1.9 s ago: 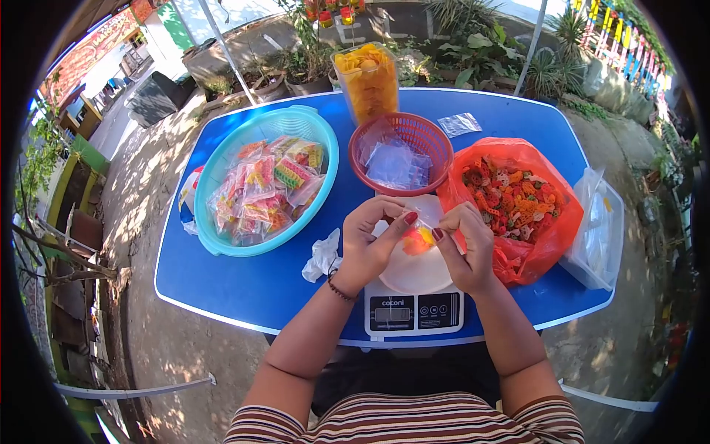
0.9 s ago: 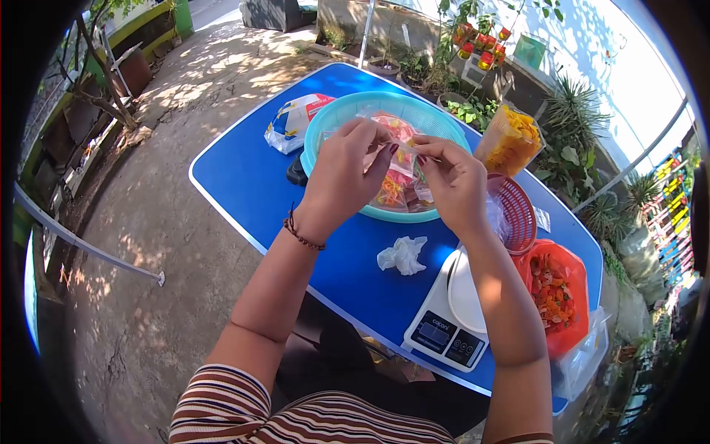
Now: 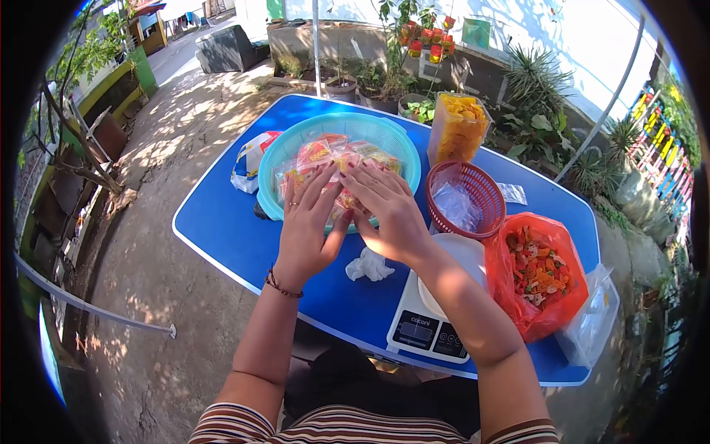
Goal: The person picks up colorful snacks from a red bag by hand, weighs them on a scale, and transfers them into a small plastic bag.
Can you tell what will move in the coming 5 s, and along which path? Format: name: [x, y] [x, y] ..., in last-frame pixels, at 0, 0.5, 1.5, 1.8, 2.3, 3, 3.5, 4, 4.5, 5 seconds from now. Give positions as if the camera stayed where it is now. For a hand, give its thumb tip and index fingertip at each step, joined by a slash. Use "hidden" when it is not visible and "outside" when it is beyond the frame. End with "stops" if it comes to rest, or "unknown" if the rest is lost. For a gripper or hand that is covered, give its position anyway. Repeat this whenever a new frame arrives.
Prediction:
orange lattice snack piece: hidden hidden hidden hidden [525, 268] [498, 271] [499, 277] [501, 284] [502, 292] [502, 292]
white snack piece: hidden hidden hidden [544, 260] [523, 267] [485, 279] [474, 292] [461, 305] stops
left hand: [347, 217]/[342, 182] [500, 294]/[515, 263] [508, 263]/[509, 257] [523, 262]/[524, 257] [499, 269]/[497, 265] [475, 278]/[470, 265] [516, 286]/[519, 275] [512, 286]/[525, 280] [506, 267]/[511, 253] [500, 261]/[498, 253]
right hand: [360, 210]/[343, 176] [544, 266]/[541, 254] [539, 280]/[538, 269] [546, 266]/[541, 262] [532, 287]/[528, 275] [498, 292]/[506, 283] [533, 273]/[534, 260] [550, 269]/[551, 258] [539, 277]/[542, 268] [525, 279]/[529, 268]

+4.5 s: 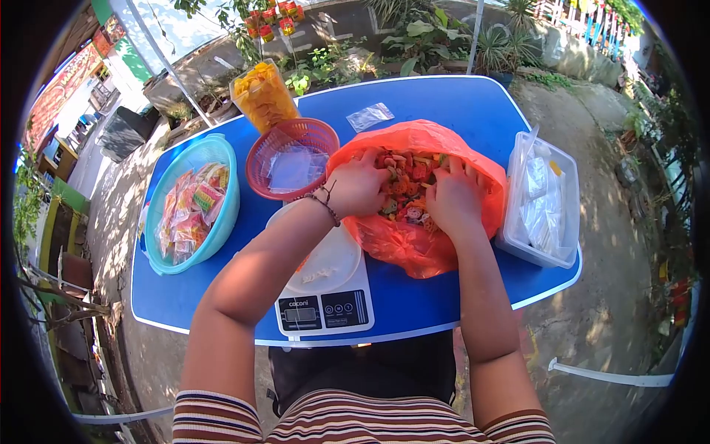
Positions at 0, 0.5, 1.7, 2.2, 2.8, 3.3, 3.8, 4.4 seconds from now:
small red snack piece: hidden hidden hidden hidden hidden [375, 182] [348, 207] [310, 242]
left hand: [382, 200]/[385, 181] [366, 199]/[365, 190] [368, 168]/[377, 157] [383, 215]/[379, 186] [373, 166]/[370, 160] [375, 188]/[375, 180] [351, 225]/[356, 207] [388, 251]/[397, 211]
right hand: [435, 189]/[437, 176] [413, 201]/[413, 187] [404, 189]/[404, 167] [431, 176]/[439, 146] [411, 191]/[409, 184] [406, 188]/[401, 172] [410, 196]/[407, 180] [414, 197]/[417, 184]

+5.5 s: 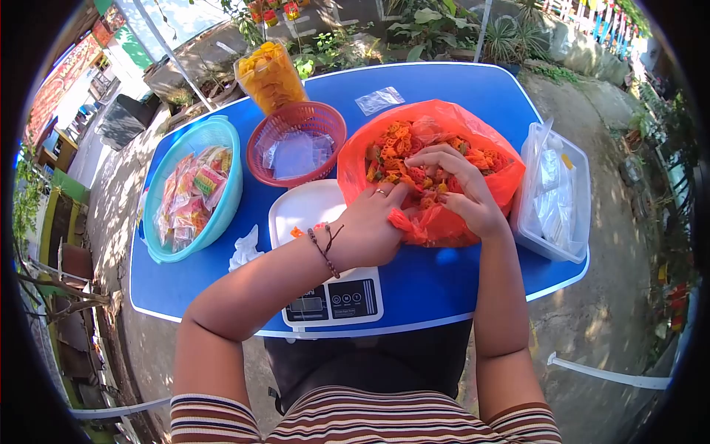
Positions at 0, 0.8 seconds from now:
left hand: [400, 234]/[418, 212] [372, 161]/[368, 154]
right hand: [441, 199]/[417, 166] [434, 189]/[435, 175]

